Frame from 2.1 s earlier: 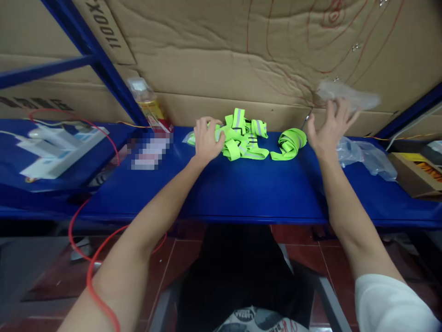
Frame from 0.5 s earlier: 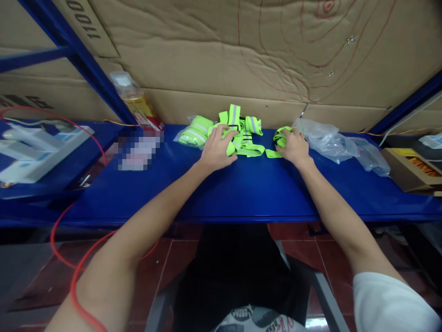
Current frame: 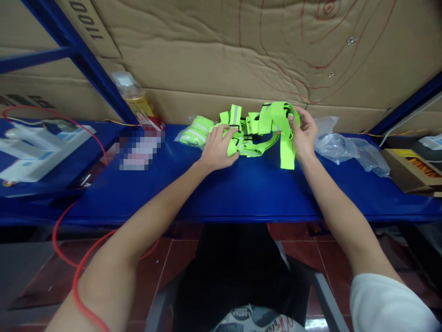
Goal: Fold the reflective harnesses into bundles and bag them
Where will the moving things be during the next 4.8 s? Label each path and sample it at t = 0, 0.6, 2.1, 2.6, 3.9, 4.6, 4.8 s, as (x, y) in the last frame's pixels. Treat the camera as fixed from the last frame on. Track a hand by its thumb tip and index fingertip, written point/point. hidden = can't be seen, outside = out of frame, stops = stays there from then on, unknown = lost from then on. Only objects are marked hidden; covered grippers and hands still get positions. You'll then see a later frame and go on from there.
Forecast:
neon green reflective harness: (278, 125) (254, 142) (254, 150) (249, 151) (247, 151) (255, 154) (260, 153)
left hand: (237, 152)/(237, 131) (233, 126)/(224, 142) (254, 154)/(249, 132) (247, 144)/(241, 137) (225, 120)/(220, 121) (224, 135)/(223, 130) (213, 119)/(209, 121)
right hand: (290, 115)/(291, 108) (255, 139)/(259, 127) (272, 120)/(255, 135) (252, 145)/(253, 125) (242, 162)/(252, 130) (276, 137)/(275, 134) (298, 141)/(294, 138)

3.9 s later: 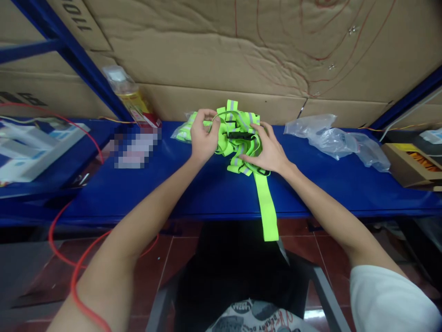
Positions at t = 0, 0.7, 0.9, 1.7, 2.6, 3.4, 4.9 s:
neon green reflective harness: (244, 148) (253, 150) (257, 149) (237, 168) (244, 160) (250, 175) (252, 180)
left hand: (221, 115)/(217, 117) (221, 131)/(220, 127) (208, 114)/(205, 117) (170, 33)/(130, 39) unknown
right hand: (240, 159)/(249, 125) (274, 133)/(273, 129) (296, 136)/(293, 134) (362, 106)/(364, 91) (312, 98)/(297, 119) (290, 110)/(279, 123) (252, 159)/(252, 157)

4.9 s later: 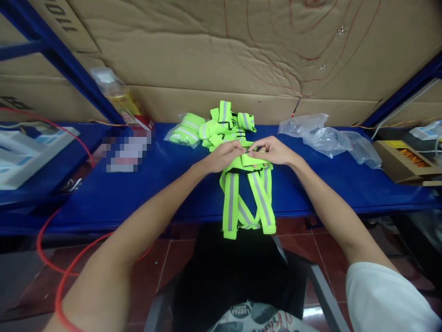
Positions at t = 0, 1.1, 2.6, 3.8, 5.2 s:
left hand: (247, 153)/(240, 158) (238, 164)/(245, 161) (238, 171)/(236, 162) (247, 158)/(242, 148) (242, 171)/(247, 155)
right hand: (247, 159)/(247, 158) (250, 175)/(248, 162) (265, 160)/(259, 154) (257, 159)/(263, 152) (262, 169)/(261, 160)

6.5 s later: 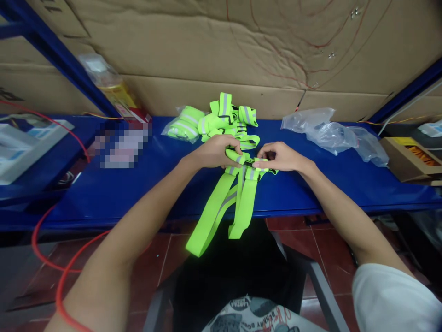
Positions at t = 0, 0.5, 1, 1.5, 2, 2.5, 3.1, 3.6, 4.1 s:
neon green reflective harness: (242, 175) (242, 180) (244, 164) (245, 166) (243, 167) (245, 165) (250, 158) (251, 164) (249, 165)
left hand: (242, 167)/(238, 157) (244, 165)/(240, 159) (236, 159)/(235, 147) (238, 168)/(235, 160) (234, 172)/(244, 152) (237, 171)/(241, 150) (247, 157)/(242, 141) (237, 163)/(237, 156) (240, 166)/(238, 150)
right hand: (252, 167)/(258, 164) (251, 177)/(254, 160) (249, 169)/(252, 141) (251, 169)/(251, 159) (249, 175)/(258, 159) (251, 174)/(245, 156) (254, 162)/(255, 150) (254, 164)/(252, 152) (252, 175)/(251, 155)

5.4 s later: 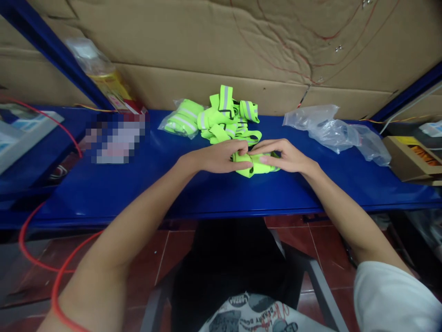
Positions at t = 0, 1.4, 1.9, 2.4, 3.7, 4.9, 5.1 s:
neon green reflective harness: (255, 163) (248, 155) (252, 139) (254, 131) (249, 152) (253, 157) (253, 159)
clear plastic zip bag: (311, 117) (311, 117) (311, 117) (311, 117) (285, 122) (284, 125) (281, 126)
left hand: (252, 167)/(239, 159) (248, 169)/(238, 153) (248, 149)/(247, 133) (257, 132)/(259, 129) (252, 136)/(250, 136) (260, 146)/(258, 146) (260, 148)/(257, 146)
right hand: (255, 168)/(246, 157) (253, 167)/(252, 147) (251, 157)/(265, 134) (249, 148)/(264, 132) (268, 128)/(274, 144) (283, 121)/(279, 119) (274, 128)/(274, 125)

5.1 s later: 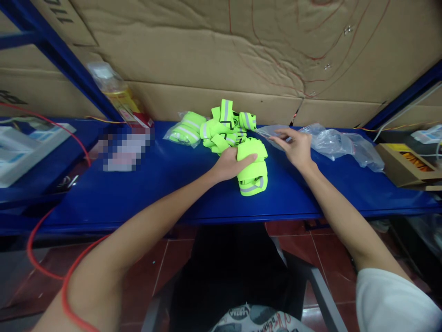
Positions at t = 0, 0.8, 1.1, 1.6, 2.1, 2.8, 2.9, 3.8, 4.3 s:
neon green reflective harness: (252, 166) (255, 165) (253, 167) (253, 164) (255, 161) (260, 148) (259, 149) (259, 143) (254, 138)
clear plastic zip bag: (278, 135) (256, 124) (260, 114) (264, 106) (275, 93) (289, 101) (289, 102) (272, 107) (253, 121)
left hand: (259, 156)/(256, 154) (264, 161)/(263, 156) (261, 160)/(259, 157) (260, 159)/(258, 156) (260, 159)/(258, 154) (260, 160)/(252, 138) (258, 163)/(249, 132) (257, 155)/(248, 129) (255, 145)/(247, 138)
right hand: (271, 137)/(272, 134) (266, 135)/(264, 138) (264, 140)/(261, 140) (266, 140)/(264, 144) (264, 147)/(262, 126) (262, 145)/(269, 128) (262, 146)/(270, 128) (258, 150)/(259, 136) (256, 168)/(262, 117)

